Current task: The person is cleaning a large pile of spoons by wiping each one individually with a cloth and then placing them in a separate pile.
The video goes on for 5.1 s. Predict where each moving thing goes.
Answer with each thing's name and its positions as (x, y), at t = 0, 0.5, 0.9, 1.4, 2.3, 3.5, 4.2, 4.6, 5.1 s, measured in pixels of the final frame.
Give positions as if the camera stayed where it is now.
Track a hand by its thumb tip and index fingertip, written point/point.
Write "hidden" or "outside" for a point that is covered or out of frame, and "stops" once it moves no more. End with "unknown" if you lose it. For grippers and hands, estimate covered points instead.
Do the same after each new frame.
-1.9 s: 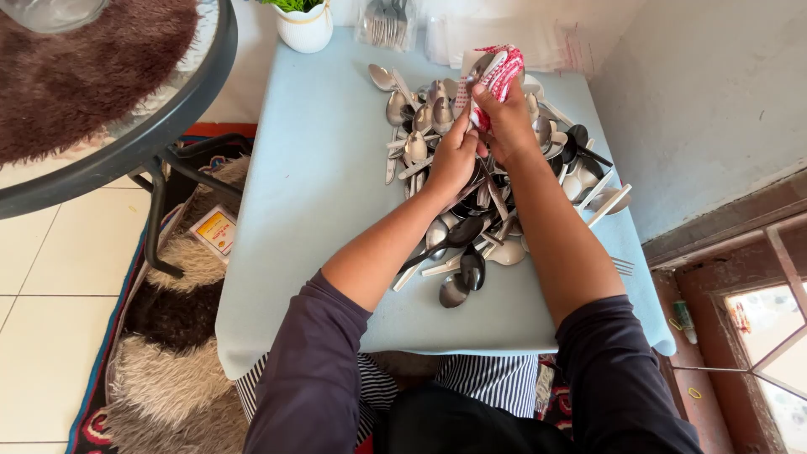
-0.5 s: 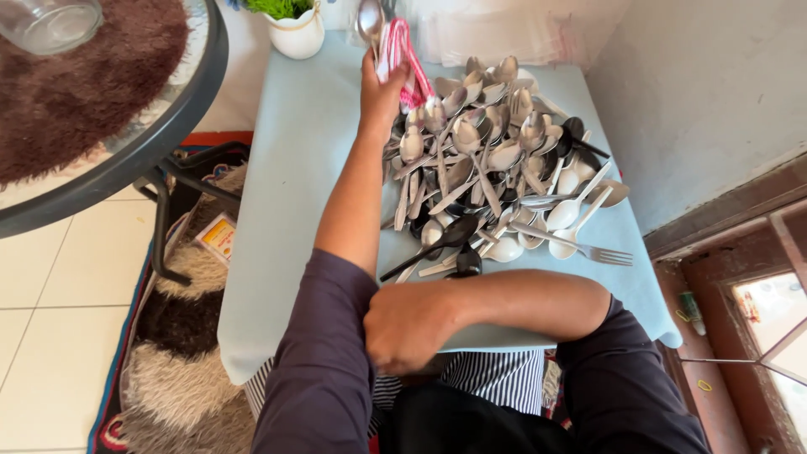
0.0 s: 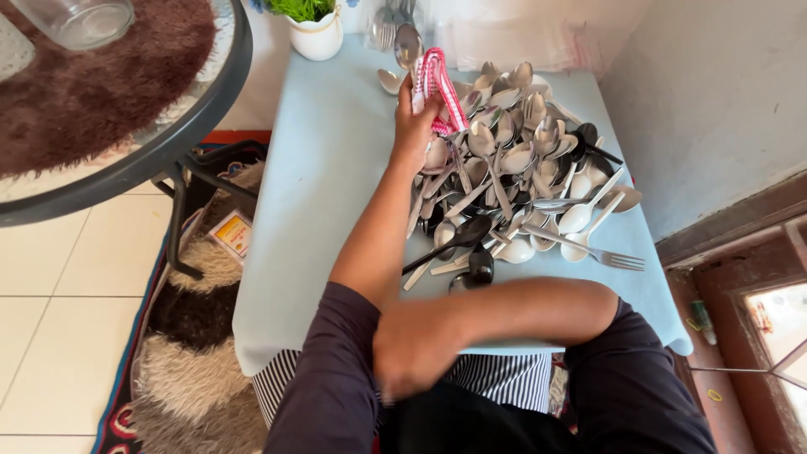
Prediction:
red and white checked cloth: (436, 88) (457, 101) (492, 92) (509, 86) (509, 83) (534, 76) (529, 74) stops
steel spoon: (411, 68) (435, 74) (446, 82) (476, 85) (484, 91) (492, 113) stops
left hand: (439, 93)/(421, 69) (465, 106)/(448, 78) (456, 104)/(446, 83) (468, 115)/(472, 91) (475, 126)/(487, 116) (478, 129)/(489, 109) (477, 130)/(487, 116) stops
right hand: (387, 397)/(407, 375) (472, 86)/(465, 73) (489, 89)/(486, 82) (507, 85)/(497, 60) (485, 92)/(495, 79) (510, 83)/(529, 69) (504, 86)/(524, 64) (504, 84)/(526, 64) (499, 86)/(519, 70)

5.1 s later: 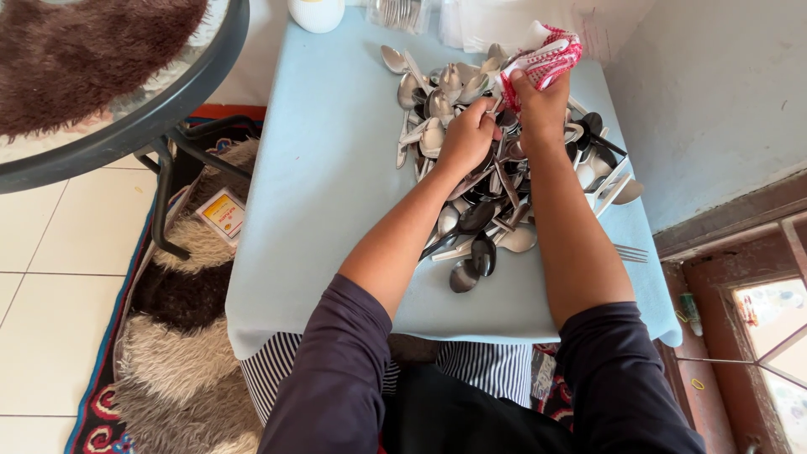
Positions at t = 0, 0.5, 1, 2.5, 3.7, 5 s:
red and white checked cloth: (542, 61) (541, 61) (540, 63) (523, 55) (523, 64) (529, 55)
right hand: (516, 70)/(537, 55) (514, 72)/(531, 57) (515, 73)/(535, 55) (499, 71)/(525, 53) (496, 78)/(520, 60) (502, 65)/(528, 50)

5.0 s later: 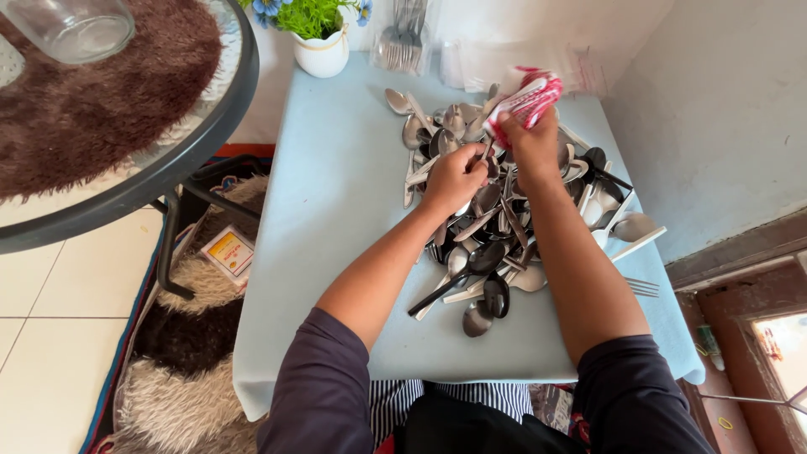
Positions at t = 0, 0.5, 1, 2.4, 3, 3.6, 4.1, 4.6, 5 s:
red and white checked cloth: (526, 101) (523, 104) (528, 101) (527, 106) (531, 105) (533, 100) (548, 94) (555, 91) (541, 90)
steel spoon: (489, 144) (489, 144) (491, 145) (478, 117) (493, 139) (492, 139) (497, 134) (504, 131) (493, 130)
left hand: (489, 167)/(492, 154) (489, 165)/(492, 154) (491, 166)/(494, 154) (468, 141)/(471, 127) (484, 152)/(488, 147) (488, 152)/(488, 155) (487, 151)/(494, 151) (482, 148)/(490, 146) (479, 145)/(486, 145)
right hand: (500, 111)/(525, 95) (499, 113)/(522, 98) (503, 111)/(530, 95) (541, 97)/(505, 96) (511, 107)/(510, 100) (507, 109)/(516, 87) (529, 95)/(537, 80) (539, 91)/(542, 79) (515, 105)/(515, 87)

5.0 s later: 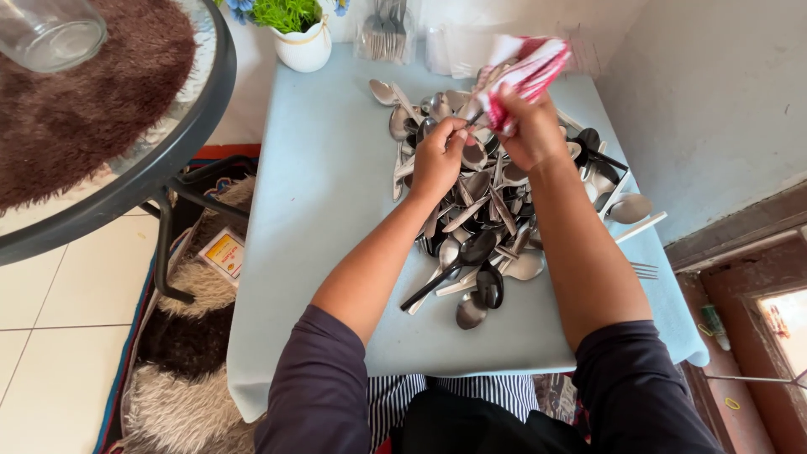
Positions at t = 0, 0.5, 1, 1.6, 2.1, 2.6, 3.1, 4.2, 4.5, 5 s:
red and white checked cloth: (523, 73) (517, 73) (533, 77) (493, 99) (488, 109) (485, 112) (516, 82) stops
steel spoon: (477, 117) (477, 103) (495, 79) (490, 70) (468, 84) (473, 88) (440, 75) (478, 117) stops
left hand: (464, 134)/(471, 133) (460, 131)/(463, 121) (465, 136)/(469, 122) (453, 106)/(458, 82) (462, 109)/(459, 97) (461, 106)/(459, 104) (437, 97)/(443, 97) (468, 128)/(467, 129) stops
right hand: (497, 90)/(497, 71) (494, 84)/(487, 72) (491, 90)/(498, 72) (455, 115)/(460, 95) (451, 122)/(457, 111) (449, 127)/(454, 111) (492, 96)/(489, 78) (484, 99)/(485, 83) (499, 86)/(509, 71) (484, 97)/(505, 79)

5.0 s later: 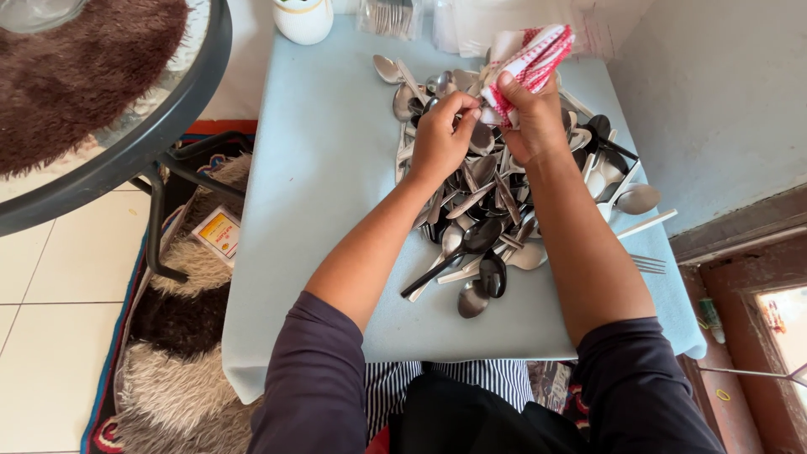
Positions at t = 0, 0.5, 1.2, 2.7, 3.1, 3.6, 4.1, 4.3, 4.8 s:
red and white checked cloth: (530, 66) (540, 62) (544, 56) (542, 59) (539, 59) (533, 62) (553, 58) stops
steel spoon: (489, 101) (490, 103) (471, 81) (492, 101) (491, 101) (491, 105) (431, 74) (335, 74) (328, 102)
left hand: (478, 111)/(477, 110) (479, 113)/(478, 112) (460, 102)/(464, 85) (486, 114)/(488, 108) (486, 117)/(488, 111) (487, 118)/(488, 113) (422, 95)/(427, 86) (332, 98)/(334, 84) (322, 123)/(329, 107)
right hand: (497, 77)/(520, 58) (506, 70)/(522, 49) (547, 50)/(519, 43) (494, 77)/(521, 50) (500, 82)/(524, 51) (492, 82)/(519, 55) (516, 71)/(548, 48) stops

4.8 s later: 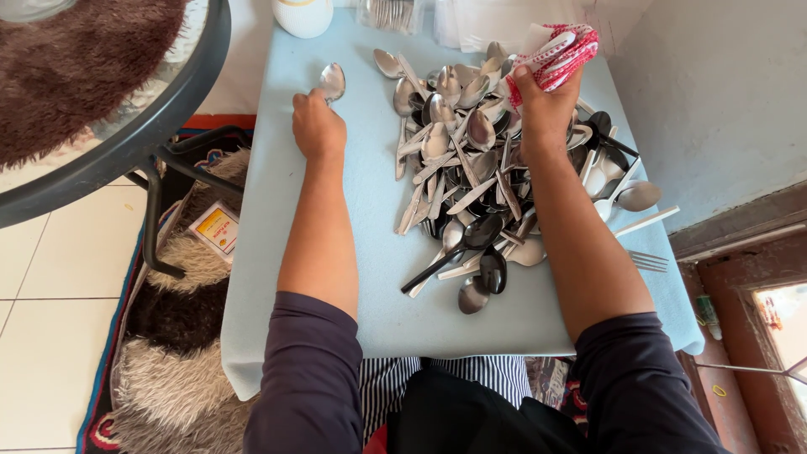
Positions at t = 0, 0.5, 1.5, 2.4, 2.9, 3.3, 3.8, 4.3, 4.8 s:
red and white checked cloth: (555, 57) (556, 58) (556, 51) (521, 68) (507, 75) (490, 79) (482, 80) (482, 87) (518, 63)
steel spoon: (327, 96) (353, 81) (500, 99) (512, 50) (507, 45) (477, 51) (470, 70) (465, 65) (439, 51)
left hand: (321, 117)/(328, 101) (348, 103)/(343, 80) (491, 119)/(497, 103) (473, 121)/(471, 119) (451, 95)/(462, 81) (462, 76)/(471, 64) (479, 86)/(479, 68) (468, 79)/(468, 77) (439, 78)/(444, 73)
right hand: (519, 68)/(549, 49) (517, 69)/(548, 47) (515, 63)/(547, 38) (484, 77)/(507, 65) (465, 89)/(481, 73) (461, 99)/(476, 61) (467, 100)/(481, 57) (461, 102)/(469, 68) (492, 72)/(497, 54)

